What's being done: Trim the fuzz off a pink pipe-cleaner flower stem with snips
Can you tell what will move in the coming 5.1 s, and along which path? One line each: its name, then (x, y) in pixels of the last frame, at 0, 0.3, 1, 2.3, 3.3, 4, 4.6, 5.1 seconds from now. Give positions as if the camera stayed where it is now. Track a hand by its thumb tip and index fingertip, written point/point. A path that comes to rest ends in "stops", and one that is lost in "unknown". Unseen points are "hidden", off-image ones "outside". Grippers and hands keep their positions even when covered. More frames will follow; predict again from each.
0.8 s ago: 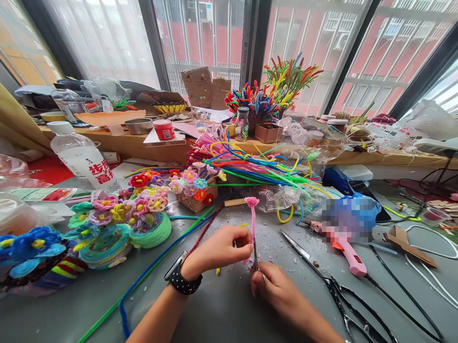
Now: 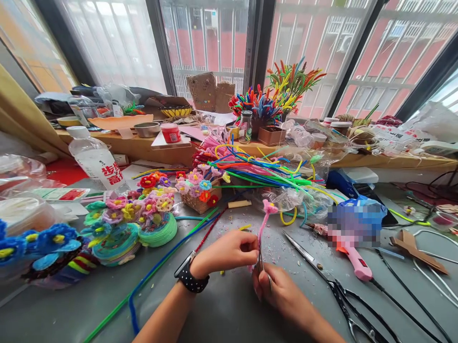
small metal snips: (260, 261) (258, 256) (262, 258) (262, 254) (266, 255) (267, 254) stops
left hand: (254, 254)/(250, 259) (252, 250)/(247, 256) (255, 255)/(252, 262) (254, 250)/(248, 256) (259, 255)/(255, 264) (264, 253)/(260, 264) (263, 252)/(259, 260) (263, 247)/(259, 261)
right hand: (260, 269)/(258, 292) (257, 268)/(262, 289) (261, 266)/(264, 289) (257, 262)/(268, 287) (263, 260)/(265, 287) (266, 260)/(264, 283) (262, 257)/(267, 282) (274, 259)/(258, 283)

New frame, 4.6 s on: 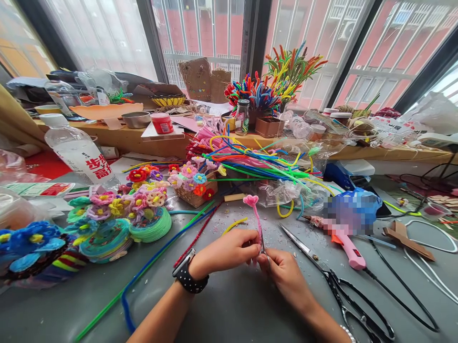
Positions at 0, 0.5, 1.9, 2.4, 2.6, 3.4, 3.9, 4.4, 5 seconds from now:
pink pipe-cleaner flower: (258, 222) (258, 225) (261, 229) (262, 233) (259, 231) (260, 232) (267, 232) stops
left hand: (260, 248)/(255, 257) (259, 244)/(255, 258) (261, 251)/(256, 264) (264, 258)/(264, 272) (261, 255)/(257, 266) (265, 235)/(259, 248) (267, 240)/(262, 257) (264, 236)/(259, 252) (265, 237)/(260, 253)
right hand: (259, 254)/(263, 278) (271, 256)/(254, 279) (266, 257)/(255, 277) (265, 258)/(257, 280) (259, 255)/(262, 278) (260, 260)/(260, 281) (269, 259)/(252, 272) (266, 256)/(263, 276) (267, 256)/(263, 278)

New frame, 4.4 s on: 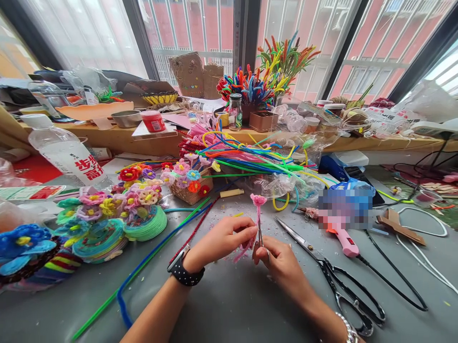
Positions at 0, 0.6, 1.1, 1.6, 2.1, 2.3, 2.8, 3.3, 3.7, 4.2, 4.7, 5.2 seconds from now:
pink pipe-cleaner flower: (258, 222) (259, 223) (258, 224) (257, 223) (256, 223) (257, 222) (254, 220) (248, 212) (250, 212) (246, 210) (234, 203) (235, 204)
small metal snips: (260, 241) (261, 241) (261, 242) (261, 239) (261, 240) (261, 239) (263, 237) (263, 237) (270, 236) (270, 235) (252, 256) (251, 258)
left hand: (257, 229)/(253, 245) (258, 230)/(254, 246) (257, 233)/(251, 249) (256, 233)/(250, 248) (255, 233)/(249, 248) (254, 232)/(250, 248) (253, 226)/(248, 241) (251, 217)/(251, 234) (256, 216)/(259, 224) (257, 221)/(256, 220) (244, 207)/(243, 205) (243, 208)/(243, 206)
right hand: (259, 248)/(258, 267) (260, 247)/(258, 270) (258, 250)/(258, 268) (257, 246)/(258, 269) (255, 246)/(258, 269) (257, 246)/(257, 268) (255, 241)/(261, 269) (253, 245)/(254, 261) (252, 244)/(253, 250) (253, 242)/(255, 253) (252, 269)/(246, 283) (252, 277)/(249, 290)

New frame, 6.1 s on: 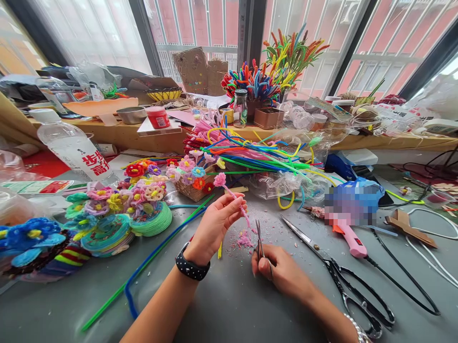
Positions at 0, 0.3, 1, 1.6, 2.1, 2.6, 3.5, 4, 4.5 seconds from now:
left hand: (244, 200)/(243, 198) (252, 207)/(253, 205) (248, 203)/(249, 201) (255, 207)/(255, 205) (251, 204)/(250, 202) (250, 203)/(249, 201) (255, 207)/(255, 206) (247, 202)/(246, 201) (252, 207)/(253, 207)
right hand: (260, 261)/(257, 278) (257, 274)/(253, 285) (257, 266)/(264, 283) (261, 276)/(259, 285) (257, 265)/(261, 285) (254, 257)/(262, 284) (260, 271)/(256, 287) (253, 259)/(265, 286) (262, 269)/(252, 282)

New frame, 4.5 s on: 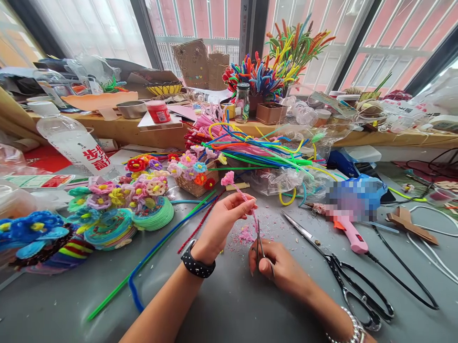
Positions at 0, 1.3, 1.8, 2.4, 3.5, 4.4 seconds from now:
right hand: (264, 263)/(254, 276) (256, 251)/(265, 280) (266, 262)/(254, 275) (257, 253)/(263, 277) (261, 258)/(262, 280) (268, 258)/(255, 275)

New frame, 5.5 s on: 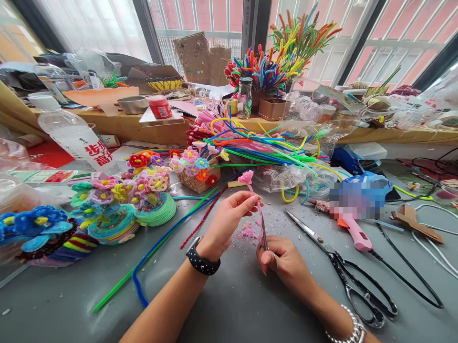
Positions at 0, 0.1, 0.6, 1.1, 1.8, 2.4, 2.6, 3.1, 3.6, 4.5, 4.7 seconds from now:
pink pipe-cleaner flower: (255, 199) (255, 199) (254, 198) (253, 198) (249, 198) (251, 199) (252, 202) (250, 201) (245, 199) (252, 202) (249, 200)
small metal snips: (264, 240) (264, 240) (264, 240) (265, 241) (271, 232) (269, 231) (263, 238) (261, 246) stops
left hand: (260, 198)/(262, 203) (259, 197)/(260, 202) (259, 198)/(260, 202) (257, 196)/(258, 201) (253, 193)/(250, 199) (256, 194)/(251, 201) (258, 198)/(252, 203) (258, 197)/(251, 203) (250, 191)/(247, 200) (258, 198)/(252, 206) (257, 197)/(249, 204)
right hand: (263, 253)/(266, 277) (260, 252)/(268, 276) (263, 254)/(267, 277) (261, 248)/(269, 275) (271, 249)/(262, 265) (281, 246)/(254, 266) (272, 259)/(259, 273) (246, 265)/(265, 270) (248, 256)/(270, 271) (245, 264)/(263, 270) (247, 257)/(268, 269)

